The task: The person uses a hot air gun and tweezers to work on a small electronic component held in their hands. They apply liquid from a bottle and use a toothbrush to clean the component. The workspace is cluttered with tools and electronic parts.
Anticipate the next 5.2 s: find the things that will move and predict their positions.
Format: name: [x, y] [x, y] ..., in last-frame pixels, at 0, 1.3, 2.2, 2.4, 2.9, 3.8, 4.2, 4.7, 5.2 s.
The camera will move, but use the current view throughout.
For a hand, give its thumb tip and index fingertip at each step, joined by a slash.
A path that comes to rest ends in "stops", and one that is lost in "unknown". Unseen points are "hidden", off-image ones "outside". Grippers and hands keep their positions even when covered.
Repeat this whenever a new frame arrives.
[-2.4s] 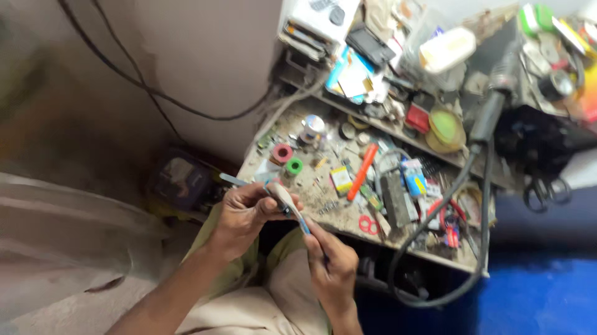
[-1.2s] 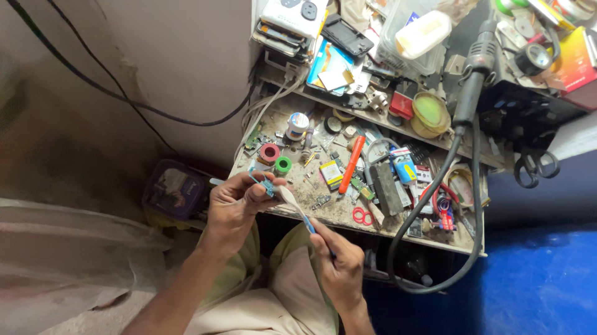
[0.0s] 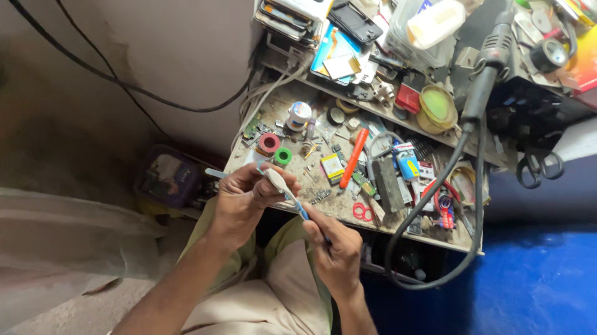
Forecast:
blue and white toothbrush: [297, 203] [279, 223] [284, 201] [275, 236] [303, 222] [307, 214] [279, 220] [284, 223] [277, 231]
small blue circuit board: [271, 179] [262, 183] [266, 197] [258, 192] [250, 186] [255, 184] [257, 191] [260, 192] [254, 189]
left hand: [267, 185]/[279, 175] [233, 162]/[276, 167] [232, 165]/[281, 165] [224, 160]/[267, 161] [240, 154]/[254, 146] [230, 157]/[255, 144] [241, 163]/[267, 158] [239, 164]/[263, 169] [226, 161]/[255, 170]
right hand: [311, 228]/[313, 212] [289, 242]/[293, 227] [289, 233]/[292, 218] [283, 248]/[285, 232] [299, 247]/[297, 234] [297, 238]/[302, 217] [282, 245]/[287, 222] stops

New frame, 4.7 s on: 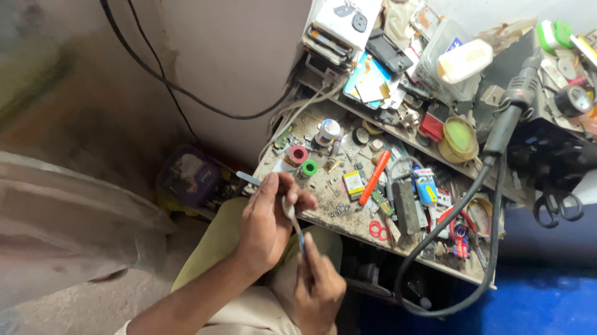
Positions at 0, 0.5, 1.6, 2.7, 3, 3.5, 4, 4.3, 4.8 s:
blue and white toothbrush: [299, 234] [292, 242] [296, 233] [293, 227] [295, 231] [289, 229] [311, 206] [321, 202] [314, 207]
small blue circuit board: [283, 202] [278, 198] [276, 200] [272, 196] [269, 193] [271, 201] [281, 212] [285, 221] [278, 224]
left hand: [266, 173]/[288, 180] [255, 169]/[281, 180] [252, 169]/[280, 181] [255, 164]/[275, 171] [244, 162]/[278, 166] [256, 167]/[280, 165] [267, 180]/[289, 169] [274, 205]/[286, 189] [282, 232]/[270, 197]
right hand: [297, 260]/[305, 239] [296, 259]/[303, 235] [297, 252]/[305, 232] [293, 257]/[300, 237] [293, 254]/[301, 234] [291, 255]/[297, 236] [297, 237]/[291, 236] [303, 229]/[300, 233] [302, 235]/[297, 235]

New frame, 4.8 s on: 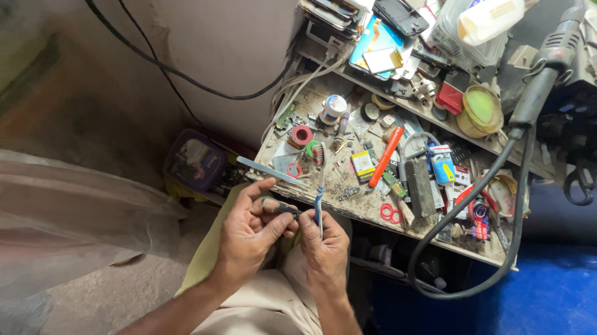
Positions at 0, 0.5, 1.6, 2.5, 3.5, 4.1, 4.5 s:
blue and white toothbrush: [320, 190] [313, 233] [327, 220] [328, 222] [323, 229] [333, 224] [333, 238]
small blue circuit board: [283, 208] [282, 200] [302, 191] [303, 193] [295, 197] [309, 193] [301, 192]
left hand: [286, 217]/[274, 180] [287, 208]/[267, 161] [303, 206]/[284, 149] [304, 207]/[283, 150] [297, 207]/[279, 149] [312, 209]/[295, 151] [307, 207]/[295, 149]
right hand: [307, 219]/[302, 219] [320, 253]/[324, 232] [330, 249]/[334, 228] [333, 249]/[336, 230] [328, 250]/[332, 230] [338, 252]/[342, 233] [336, 252]/[341, 232]

